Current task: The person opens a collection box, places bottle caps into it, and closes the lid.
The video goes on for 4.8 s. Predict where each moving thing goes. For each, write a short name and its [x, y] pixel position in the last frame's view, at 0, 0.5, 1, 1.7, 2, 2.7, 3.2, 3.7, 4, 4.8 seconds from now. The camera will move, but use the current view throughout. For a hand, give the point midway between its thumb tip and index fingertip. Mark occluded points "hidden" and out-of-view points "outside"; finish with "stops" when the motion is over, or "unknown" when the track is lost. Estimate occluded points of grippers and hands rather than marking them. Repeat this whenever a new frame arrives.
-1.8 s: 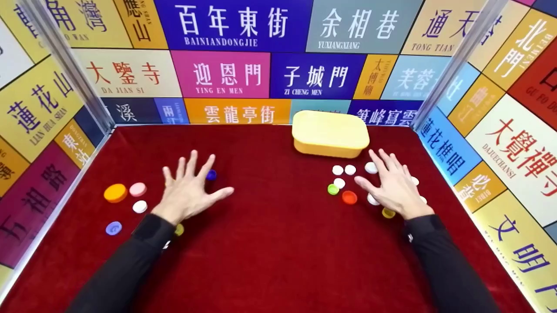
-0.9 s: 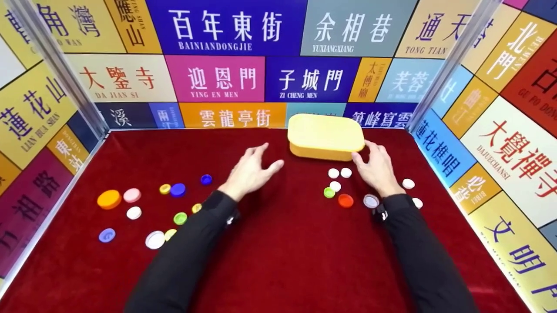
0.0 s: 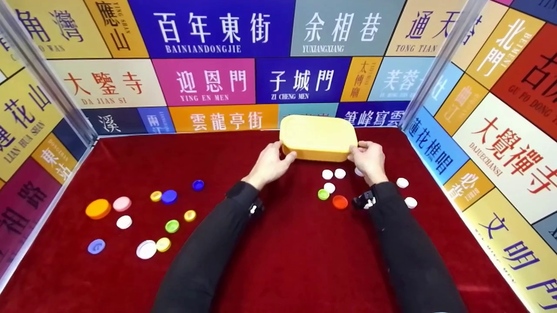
yellow plastic box: [318, 149] [316, 149] [309, 153] [294, 161] [288, 165] [277, 177] [272, 188] [271, 199] [271, 206] [270, 211]
yellow box lid: [318, 134] [317, 134] [309, 139] [293, 147] [287, 151] [275, 164] [271, 176] [271, 188] [271, 196] [270, 203]
left hand: [294, 143] [294, 145] [280, 141] [263, 150] [257, 157] [244, 168] [236, 179] [231, 189] [231, 196] [232, 206]
right hand: [358, 141] [355, 143] [349, 147] [336, 149] [329, 151] [321, 160] [317, 173] [318, 182] [320, 187] [317, 193]

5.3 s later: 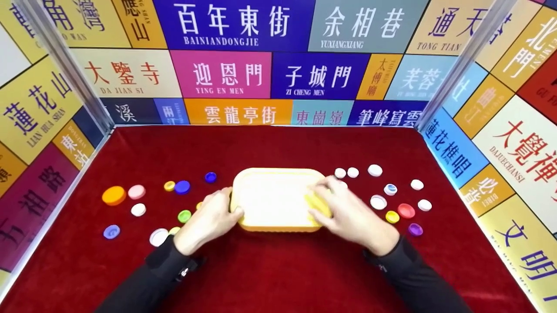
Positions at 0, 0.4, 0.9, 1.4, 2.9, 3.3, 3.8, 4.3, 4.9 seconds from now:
yellow box lid: [280, 198] [281, 197] [281, 197] [282, 194] [313, 123] [317, 135] [312, 145] stops
right hand: [314, 197] [299, 220] [298, 219] [302, 209] [340, 135] [335, 143] [333, 152] stops

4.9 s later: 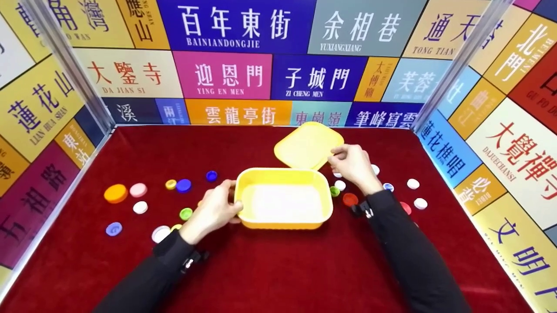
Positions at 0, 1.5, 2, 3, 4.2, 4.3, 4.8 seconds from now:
red bottle cap: [350, 200] [350, 197] [352, 194] [329, 181] [292, 206] stops
right hand: [335, 151] [354, 194] [354, 192] [328, 177] [295, 188] [297, 186] [326, 167]

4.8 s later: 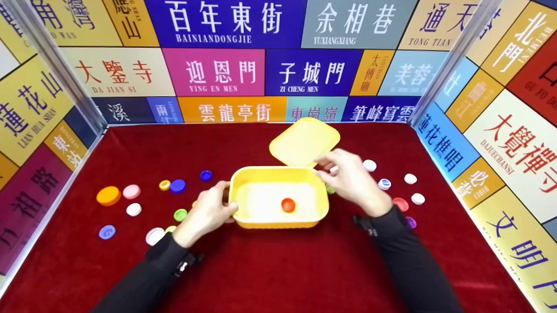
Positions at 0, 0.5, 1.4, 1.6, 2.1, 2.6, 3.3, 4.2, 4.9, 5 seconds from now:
white cap with blue logo: [384, 184] [384, 184] [384, 185] [384, 184] [378, 177] [351, 173] [301, 198] [301, 204] stops
right hand: [321, 165] [379, 169] [384, 180] [384, 180] [377, 173] [352, 170] [303, 197] [300, 190] [317, 167] [322, 162]

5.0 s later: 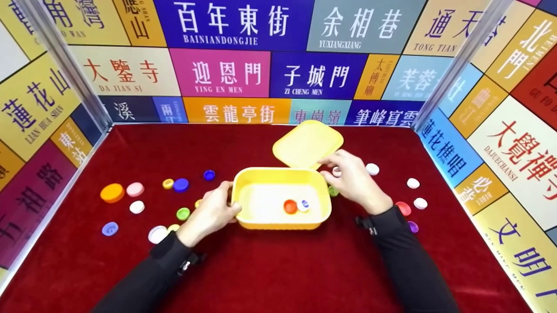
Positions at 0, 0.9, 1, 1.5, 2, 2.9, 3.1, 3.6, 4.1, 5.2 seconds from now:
white bottle cap: [372, 170] [372, 170] [372, 170] [368, 172] [367, 172] [358, 160] [352, 158] [325, 167] [303, 193] [302, 195]
right hand: [325, 164] [364, 162] [363, 164] [366, 171] [366, 168] [358, 155] [352, 153] [325, 162] [303, 189] [301, 189]

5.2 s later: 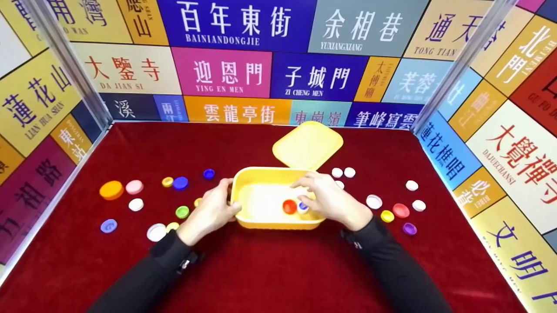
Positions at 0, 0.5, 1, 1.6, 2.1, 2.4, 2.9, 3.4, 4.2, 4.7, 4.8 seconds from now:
white bottle cap: [350, 172] [350, 172] [350, 172] [350, 172] [350, 177] [351, 178] [350, 172] [336, 168] [303, 194] stops
right hand: [301, 189] [315, 172] [333, 163] [348, 167] [350, 173] [351, 173] [349, 167] [335, 164] [302, 191] stops

